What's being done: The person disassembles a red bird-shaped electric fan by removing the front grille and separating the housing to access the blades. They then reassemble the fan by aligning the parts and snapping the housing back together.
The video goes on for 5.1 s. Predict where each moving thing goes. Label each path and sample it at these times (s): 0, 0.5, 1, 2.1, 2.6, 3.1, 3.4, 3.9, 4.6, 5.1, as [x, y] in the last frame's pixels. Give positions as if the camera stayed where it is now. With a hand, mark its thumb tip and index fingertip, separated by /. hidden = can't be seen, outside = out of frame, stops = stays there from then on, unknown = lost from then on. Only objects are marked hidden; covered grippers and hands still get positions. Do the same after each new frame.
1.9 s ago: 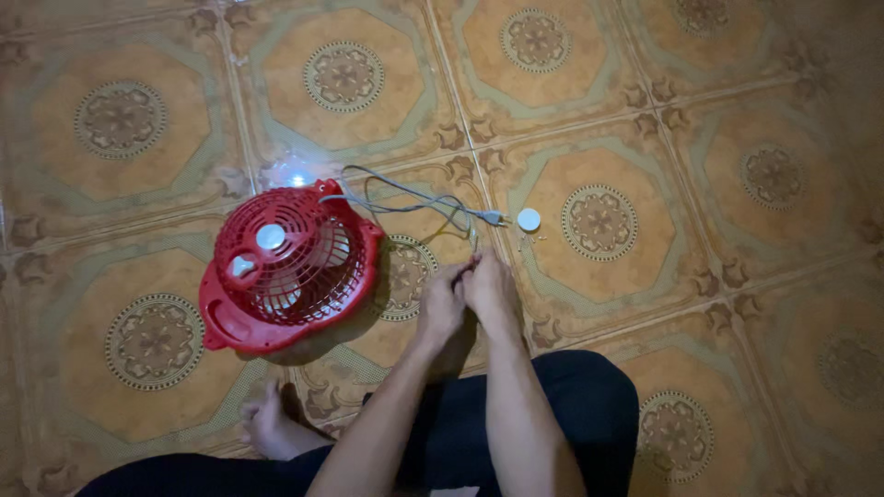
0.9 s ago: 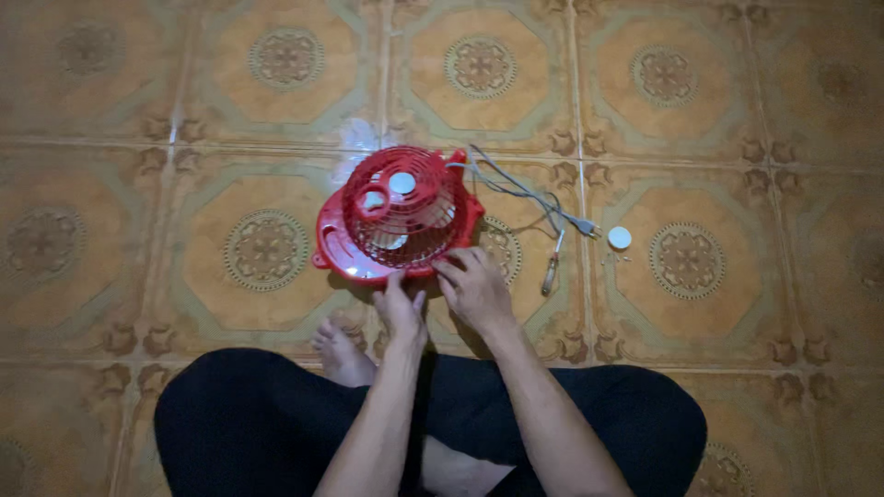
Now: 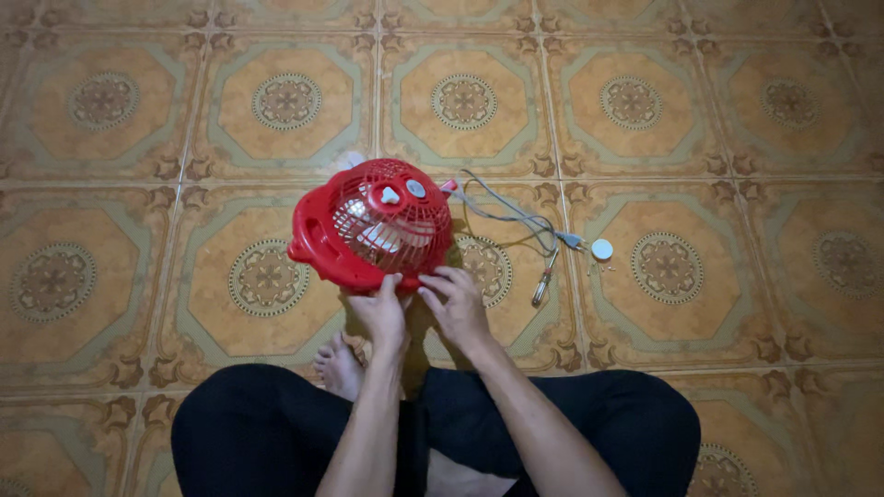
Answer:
red bird-shaped electric fan: [373, 226] [403, 212] [419, 211] [425, 207] [420, 224] [418, 224] [418, 224] [420, 228] [430, 234] [433, 233]
left hand: [394, 271]/[367, 264] [410, 265]/[375, 247] [427, 264]/[394, 249] [439, 298]/[420, 262] [437, 295]/[424, 260] [438, 294]/[424, 257] [442, 292]/[425, 257] [451, 300]/[435, 267] [484, 281]/[482, 263] [545, 267]/[540, 263]
right hand: [423, 292]/[425, 278] [435, 304]/[424, 281] [447, 308]/[434, 286] [447, 278]/[453, 268] [468, 277]/[458, 273] [459, 284]/[451, 273] [460, 284]/[453, 276] [490, 278]/[482, 277] [502, 275]/[496, 277] [551, 263]/[541, 264]

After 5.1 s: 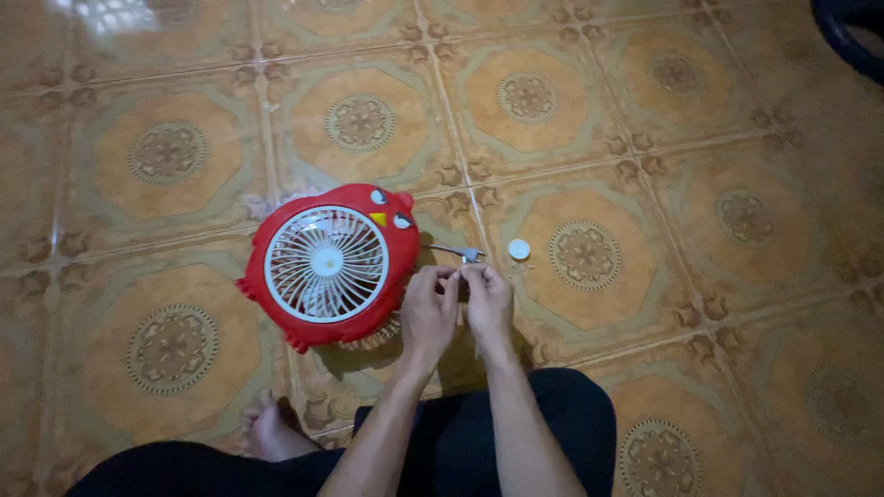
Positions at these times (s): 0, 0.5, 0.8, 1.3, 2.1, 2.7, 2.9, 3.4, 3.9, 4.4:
red bird-shaped electric fan: [331, 266] [331, 266] [331, 266] [331, 266] [331, 266] [336, 264] [338, 264] [337, 257] [343, 233] [332, 231]
left hand: [455, 276]/[451, 272] [506, 274]/[500, 272] [515, 281]/[510, 280] [520, 281]/[517, 277] [484, 273]/[478, 261] [403, 290]/[381, 261] [405, 302]/[384, 268] [398, 301]/[379, 268] [378, 288]/[368, 266] [377, 287]/[348, 260]
right hand: [469, 268]/[460, 271] [546, 263]/[544, 257] [567, 261]/[569, 256] [544, 274]/[544, 263] [491, 264]/[491, 255] [414, 276]/[415, 265] [405, 272]/[403, 277] [395, 277]/[407, 263] [387, 279]/[414, 246] [382, 282]/[405, 242]

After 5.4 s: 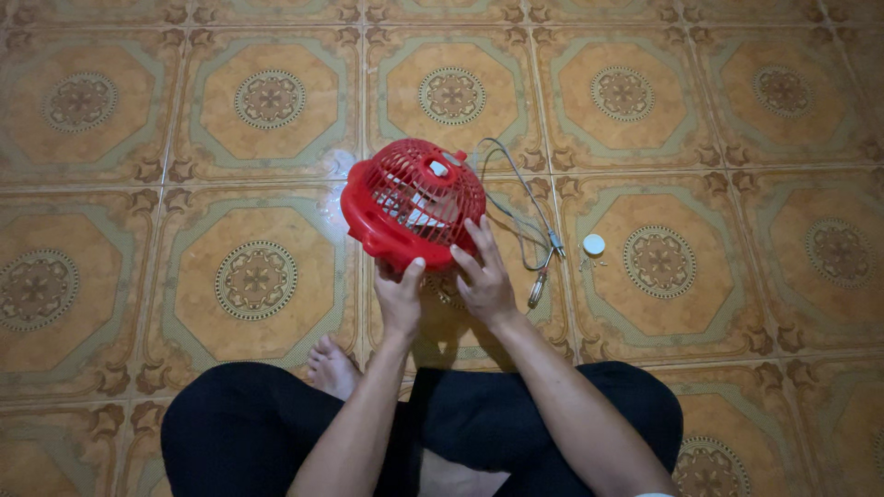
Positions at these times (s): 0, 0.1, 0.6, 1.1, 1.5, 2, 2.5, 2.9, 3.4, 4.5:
red bird-shaped electric fan: [413, 206] [412, 206] [410, 223] [412, 230] [416, 230] [416, 230] [416, 230] [416, 230] [424, 225] [423, 225]
screwdriver: [540, 282] [540, 282] [540, 282] [540, 282] [540, 282] [552, 269] [552, 269] [515, 266] [506, 262] [440, 269]
left hand: [418, 260]/[404, 242] [411, 262]/[404, 246] [403, 279]/[414, 281] [409, 281]/[413, 287] [460, 297]/[444, 295] [549, 277]/[546, 253] [536, 288]/[544, 269] [504, 289]/[507, 271] [413, 291]/[413, 297] [419, 284]/[404, 274]
right hand: [459, 272]/[453, 249] [454, 272]/[448, 249] [454, 276]/[455, 258] [455, 278]/[461, 260] [487, 257]/[496, 250] [548, 273]/[564, 270] [540, 277]/[545, 276] [513, 275]/[510, 266] [499, 264]/[498, 259] [437, 277]/[442, 258]

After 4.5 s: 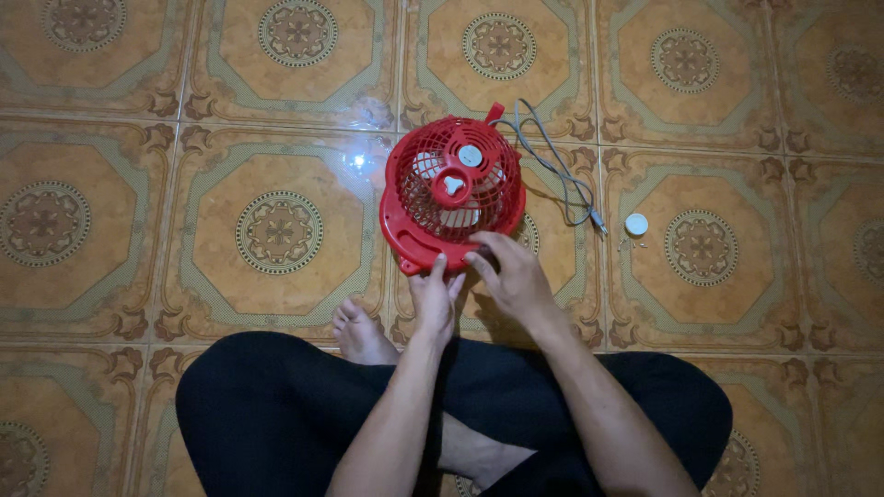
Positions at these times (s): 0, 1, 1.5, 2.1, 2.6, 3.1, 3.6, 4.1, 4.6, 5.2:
right hand: [469, 257]/[475, 236] [460, 261]/[470, 256] [461, 256]/[478, 239] [459, 264]/[450, 225] [462, 265]/[448, 219] [457, 270]/[442, 220] [457, 273]/[441, 219] [460, 268]/[466, 207] [458, 264]/[467, 246] [458, 268]/[459, 240]

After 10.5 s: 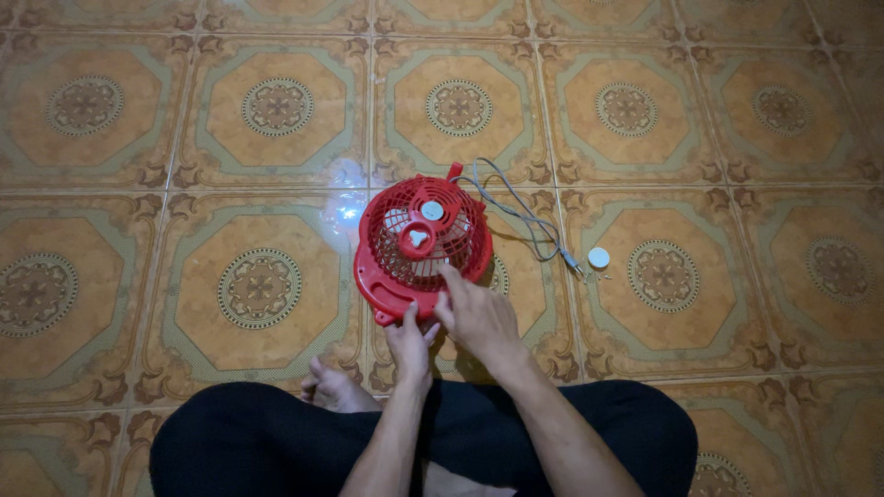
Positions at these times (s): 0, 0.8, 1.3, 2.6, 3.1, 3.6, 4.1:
right hand: [440, 295]/[442, 267] [426, 304]/[428, 269] [439, 295]/[438, 265] [422, 301]/[432, 293] [433, 297]/[440, 281] stops

